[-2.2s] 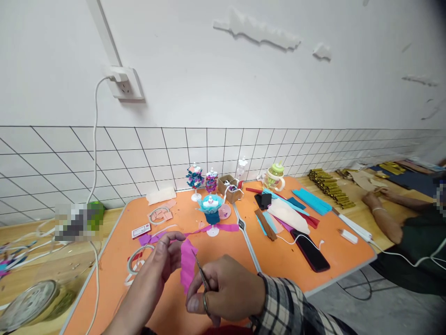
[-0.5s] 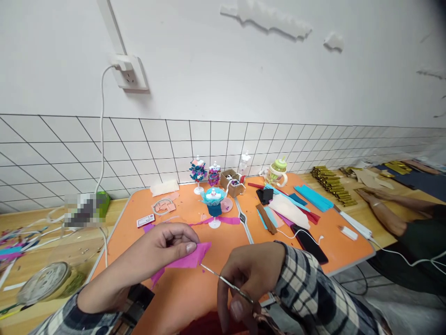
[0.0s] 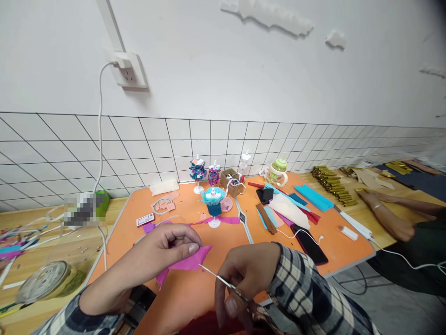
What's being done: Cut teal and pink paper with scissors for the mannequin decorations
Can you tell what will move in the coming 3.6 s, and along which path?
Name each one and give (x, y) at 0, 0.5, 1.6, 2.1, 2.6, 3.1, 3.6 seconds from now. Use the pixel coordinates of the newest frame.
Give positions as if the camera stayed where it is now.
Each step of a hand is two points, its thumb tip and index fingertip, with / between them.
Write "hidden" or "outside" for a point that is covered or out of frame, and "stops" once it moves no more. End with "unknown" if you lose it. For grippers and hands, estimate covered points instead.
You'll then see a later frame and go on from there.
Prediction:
small metal scissors: (229, 286) (223, 281) (211, 235) (209, 236) (205, 245) (200, 259) (199, 259)
pink crepe paper piece: (187, 261) (184, 262) (196, 249) (193, 240) (185, 230) (186, 226) (187, 226)
left hand: (201, 247)/(200, 254) (201, 245)/(200, 252) (177, 237)/(174, 283) (188, 234)/(188, 233) (187, 228)/(189, 222) stops
right hand: (224, 319)/outside (213, 316)/(210, 327) (189, 252)/(208, 235) (196, 249)/(206, 237) unknown

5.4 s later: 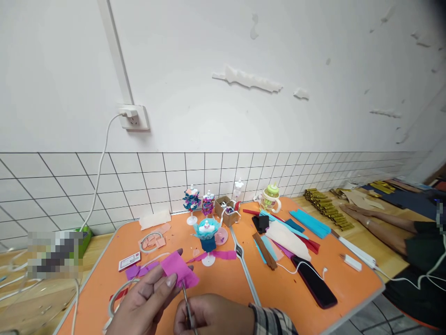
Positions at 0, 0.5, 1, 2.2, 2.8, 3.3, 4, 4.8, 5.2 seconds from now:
small metal scissors: hidden (186, 312) hidden (192, 321) (197, 323) (197, 321) (196, 318) (194, 321) (193, 318)
left hand: (180, 272)/(181, 270) (180, 277)/(175, 272) (181, 280)/(178, 271) (181, 277)/(180, 252) (184, 277)/(179, 250) (188, 279)/(184, 259) (187, 278)/(186, 274) (188, 285)/(186, 266) (186, 284)/(182, 266)

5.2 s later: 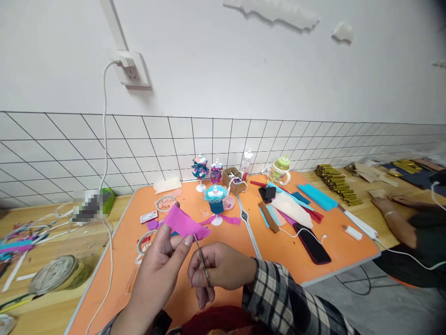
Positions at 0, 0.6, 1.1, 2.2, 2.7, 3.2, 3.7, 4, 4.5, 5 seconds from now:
small metal scissors: (202, 259) (203, 261) (205, 263) (210, 271) (214, 266) (217, 267) (216, 267) (215, 267) (215, 265) (211, 263)
pink crepe paper piece: (185, 223) (186, 224) (185, 227) (191, 237) (194, 242) stops
left hand: (195, 234)/(191, 220) (195, 232)/(184, 204) (196, 238)/(193, 208) (196, 256)/(200, 215) (197, 264)/(206, 220) (195, 264)/(204, 221) (193, 276)/(202, 220) (194, 276)/(204, 218) (198, 277)/(209, 220) (198, 273)/(210, 223)
right hand: (186, 288)/(188, 284) (191, 286)/(187, 292) (198, 293)/(187, 306) (211, 306)/(195, 322) (223, 305)/(213, 314) (225, 302)/(219, 312) (231, 303)/(224, 316) (226, 302)/(222, 313) stops

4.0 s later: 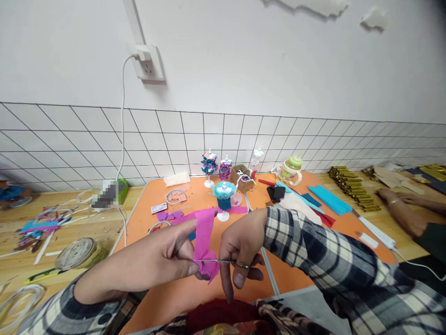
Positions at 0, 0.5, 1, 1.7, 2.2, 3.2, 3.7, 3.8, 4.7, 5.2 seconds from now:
small metal scissors: (224, 262) (224, 260) (221, 258) (228, 247) (226, 212) (224, 204) (223, 203) (223, 202) (207, 203) (202, 200)
pink crepe paper piece: (204, 240) (206, 240) (206, 238) (199, 223) (206, 211) (206, 210) (201, 204) (199, 202) (208, 219) (210, 221)
left hand: (204, 269)/(214, 214) (209, 271)/(219, 215) (209, 267)/(220, 219) (203, 244)/(207, 204) (215, 231)/(208, 192) (210, 235)/(208, 203) (212, 223)/(197, 181) (216, 217)/(191, 178) (207, 221)/(206, 215) (211, 217)/(212, 217)
right hand: (235, 298)/(230, 307) (239, 300)/(225, 307) (238, 298)/(228, 306) (253, 281)/(229, 276) (206, 222)/(202, 199) (210, 223)/(204, 200) (211, 223)/(202, 199) (211, 222)/(202, 196) (216, 218)/(201, 207) (211, 219)/(201, 202)

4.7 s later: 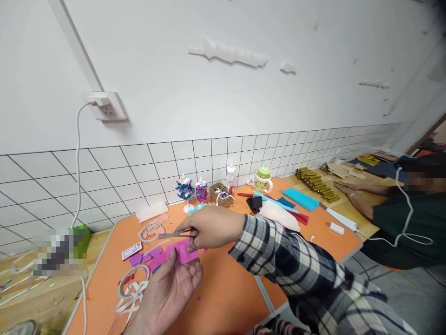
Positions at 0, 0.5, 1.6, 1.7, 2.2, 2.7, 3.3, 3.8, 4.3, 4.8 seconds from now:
small metal scissors: (178, 234) (173, 233) (190, 279) (188, 283) (187, 283) (187, 280) (189, 277) (190, 272) (189, 272) (188, 276)
pink crepe paper piece: (183, 251) (184, 252) (168, 242) (170, 242) (170, 248) (174, 249) (174, 248) (170, 245) stops
left hand: (183, 254)/(180, 247) (183, 249)/(186, 247) (174, 248)/(170, 245) (177, 247)/(174, 247) (182, 250)/(181, 250) (188, 253)/(184, 261) (190, 253)/(188, 259) (185, 249)/(183, 255) (183, 249)/(181, 259) (183, 247)/(179, 260)
right hand: (189, 248)/(173, 240) (183, 250)/(174, 235) (160, 323)/(162, 305) (160, 321)/(162, 303) (163, 326)/(174, 310) (170, 310)/(175, 306) (166, 303)/(173, 302) (163, 304)/(172, 297) (160, 299)/(171, 294) (160, 310)/(169, 297)

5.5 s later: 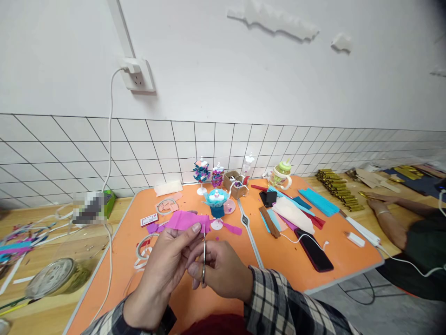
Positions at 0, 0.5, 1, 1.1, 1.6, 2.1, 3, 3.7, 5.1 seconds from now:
left hand: (203, 225)/(197, 231) (203, 225)/(194, 239) (201, 224)/(196, 253) (202, 224)/(195, 252) (203, 226)/(196, 237) (204, 225)/(197, 237) (205, 224)/(193, 249) (207, 226)/(192, 248) (204, 227)/(194, 245)

